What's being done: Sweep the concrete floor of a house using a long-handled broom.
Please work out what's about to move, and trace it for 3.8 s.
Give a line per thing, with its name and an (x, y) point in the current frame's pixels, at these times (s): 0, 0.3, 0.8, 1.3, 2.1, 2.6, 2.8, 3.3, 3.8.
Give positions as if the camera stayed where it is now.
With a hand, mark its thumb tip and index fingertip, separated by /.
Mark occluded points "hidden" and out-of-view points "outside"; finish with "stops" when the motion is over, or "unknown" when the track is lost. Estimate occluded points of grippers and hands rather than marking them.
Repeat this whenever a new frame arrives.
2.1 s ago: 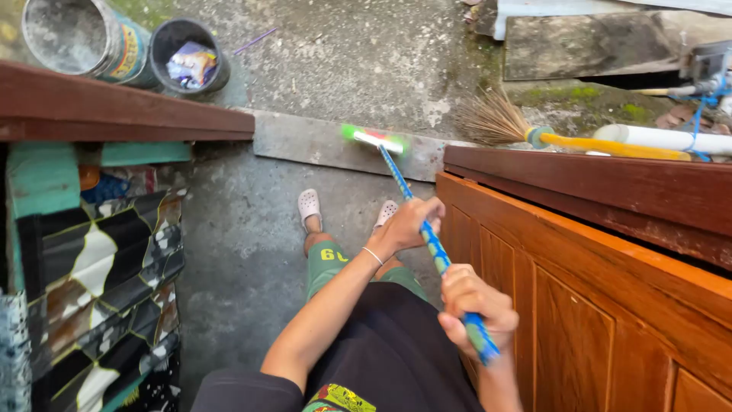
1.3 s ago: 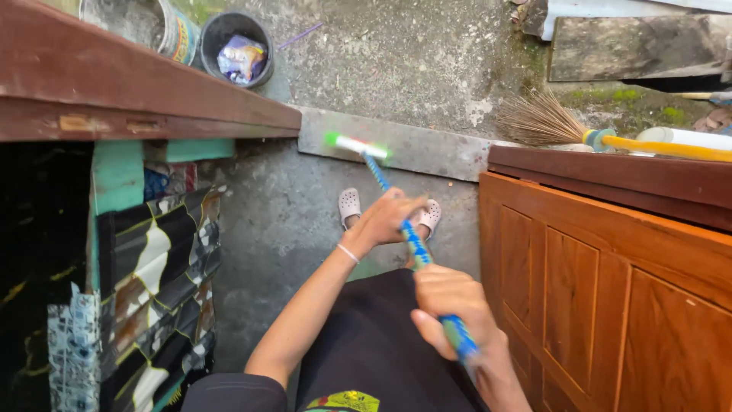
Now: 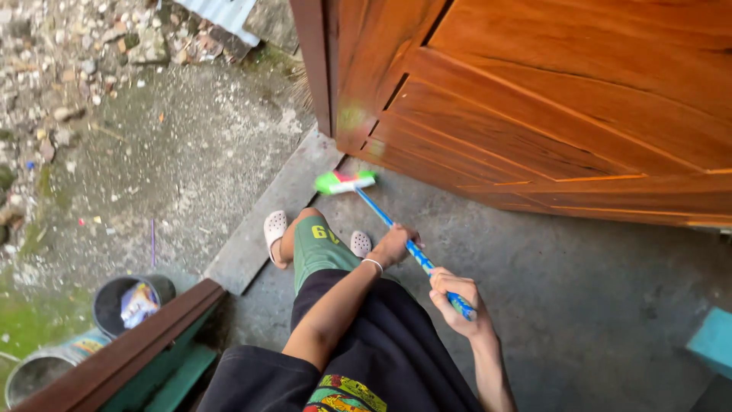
green broom with a long blue handle: (387, 220) (411, 214) (374, 204) (345, 236) (304, 271) (290, 332) (259, 337) (221, 390) outside
left hand: (422, 247)/(417, 244) (436, 262)/(430, 252) (355, 237)/(359, 235) (307, 253)/(308, 245) (261, 244)/(270, 241) (245, 302)/(253, 294) (224, 297)/(231, 295) (182, 352)/(193, 341) (264, 369)/(272, 365)
right hand: (434, 291)/(445, 298) (448, 279)/(454, 282) (333, 237)/(337, 246) (294, 284)/(285, 294) (249, 255)/(233, 265) (180, 342)/(168, 330) (182, 351)/(174, 345) outside/(79, 407) outside

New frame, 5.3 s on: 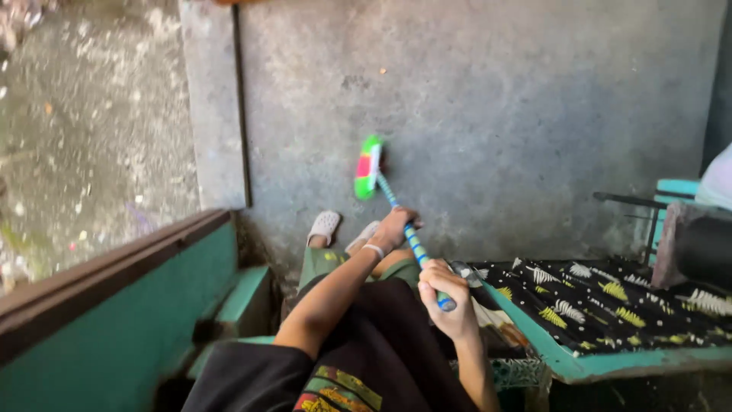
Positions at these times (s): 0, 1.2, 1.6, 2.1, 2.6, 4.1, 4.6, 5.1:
green broom with a long blue handle: (393, 203) (479, 206) (503, 189) (447, 125) (480, 39) (666, 47) outside (687, 178)
left hand: (418, 226)/(415, 225) (481, 220)/(478, 218) (503, 198)/(496, 200) (456, 147)/(457, 145) (491, 80)/(486, 83) (612, 100)/(616, 95) (670, 119)/(678, 110) (617, 207)/(611, 199)
right hand: (424, 280)/(426, 284) (608, 265)/(601, 262) (588, 238)/(589, 244) (581, 165)/(568, 178) (546, 58)/(550, 67) outside outside outside

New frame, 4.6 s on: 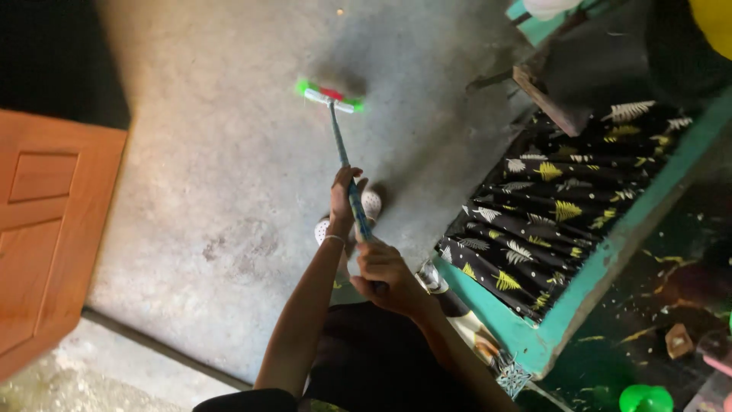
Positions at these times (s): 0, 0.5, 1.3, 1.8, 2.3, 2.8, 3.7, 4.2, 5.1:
green broom with a long blue handle: (344, 160) (428, 209) (515, 177) (456, 165) (476, 16) outside outside outside outside
left hand: (364, 183)/(360, 172) (426, 232)/(416, 230) (494, 205)/(492, 204) (470, 171)/(468, 166) (487, 37)/(483, 37) outside outside outside outside
right hand: (352, 276)/(366, 277) (455, 311)/(471, 317) (549, 285)/(561, 289) (563, 135)/(563, 145) outside outside outside outside outside

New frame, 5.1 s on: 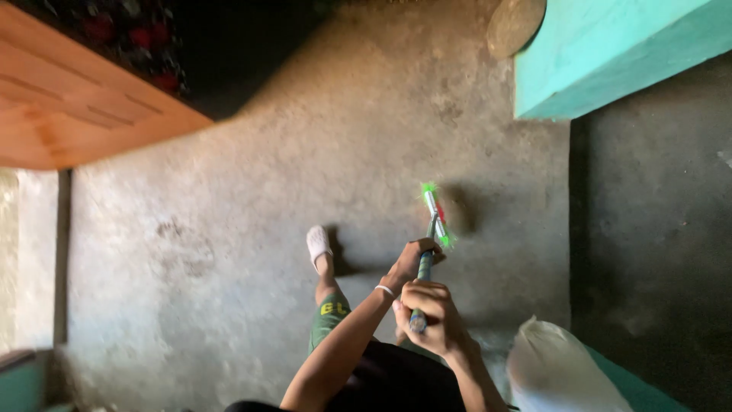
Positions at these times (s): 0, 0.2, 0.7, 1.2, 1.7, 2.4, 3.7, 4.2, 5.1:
green broom with a long blue handle: (431, 236) (345, 184) (293, 41) (480, 50) (470, 32) (409, 71) (650, 94) (699, 87) (629, 140)
left hand: (442, 258)/(440, 256) (370, 219)/(372, 208) (310, 97)/(318, 86) (432, 90)/(438, 86) (412, 71)/(415, 67) (348, 80)/(353, 76) (585, 98)/(593, 94) (619, 99)/(624, 94) (560, 137)/(565, 129)
right hand: (398, 302)/(417, 310) (310, 252)/(330, 257) (333, 76)/(330, 80) outside outside outside (679, 11)/(663, 15) (683, 29)/(672, 23) (610, 83)/(608, 76)

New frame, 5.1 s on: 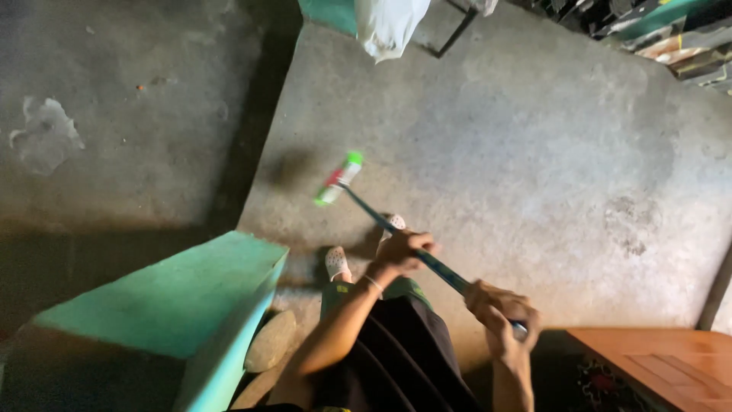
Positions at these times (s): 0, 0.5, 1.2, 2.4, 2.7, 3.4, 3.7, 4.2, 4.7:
green broom with a long blue handle: (389, 227) (360, 173) (272, 97) outside outside outside outside outside outside
left hand: (435, 246)/(423, 252) (391, 192)/(384, 194) (320, 124)/(312, 129) outside (217, 12)/(214, 10) outside outside outside outside
right hand: (480, 299)/(472, 304) (424, 230)/(427, 236) (304, 131)/(312, 139) outside outside outside outside outside outside

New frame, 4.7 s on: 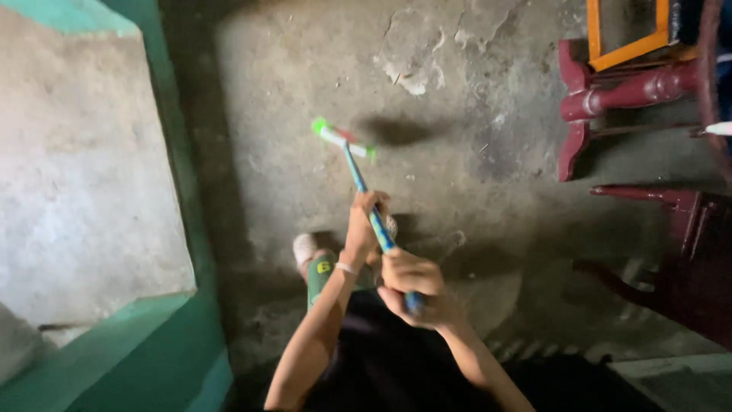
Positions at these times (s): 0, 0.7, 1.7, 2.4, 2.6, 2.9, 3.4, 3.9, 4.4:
green broom with a long blue handle: (361, 188) (470, 144) (553, 141) (463, 27) (495, 15) (570, 5) outside (423, 38) outside
left hand: (378, 204)/(383, 196) (483, 174)/(483, 175) (563, 183)/(574, 162) (477, 72)/(479, 65) (523, 60)/(519, 46) (600, 59)/(598, 46) (620, 5)/outside (455, 69)/(454, 54) (404, 27)/(405, 21)
right hand: (381, 285)/(393, 289) (531, 239)/(535, 238) outside (504, 86)/(515, 89) (629, 39)/(630, 44) outside (698, 10)/(703, 16) outside/(563, 1) outside

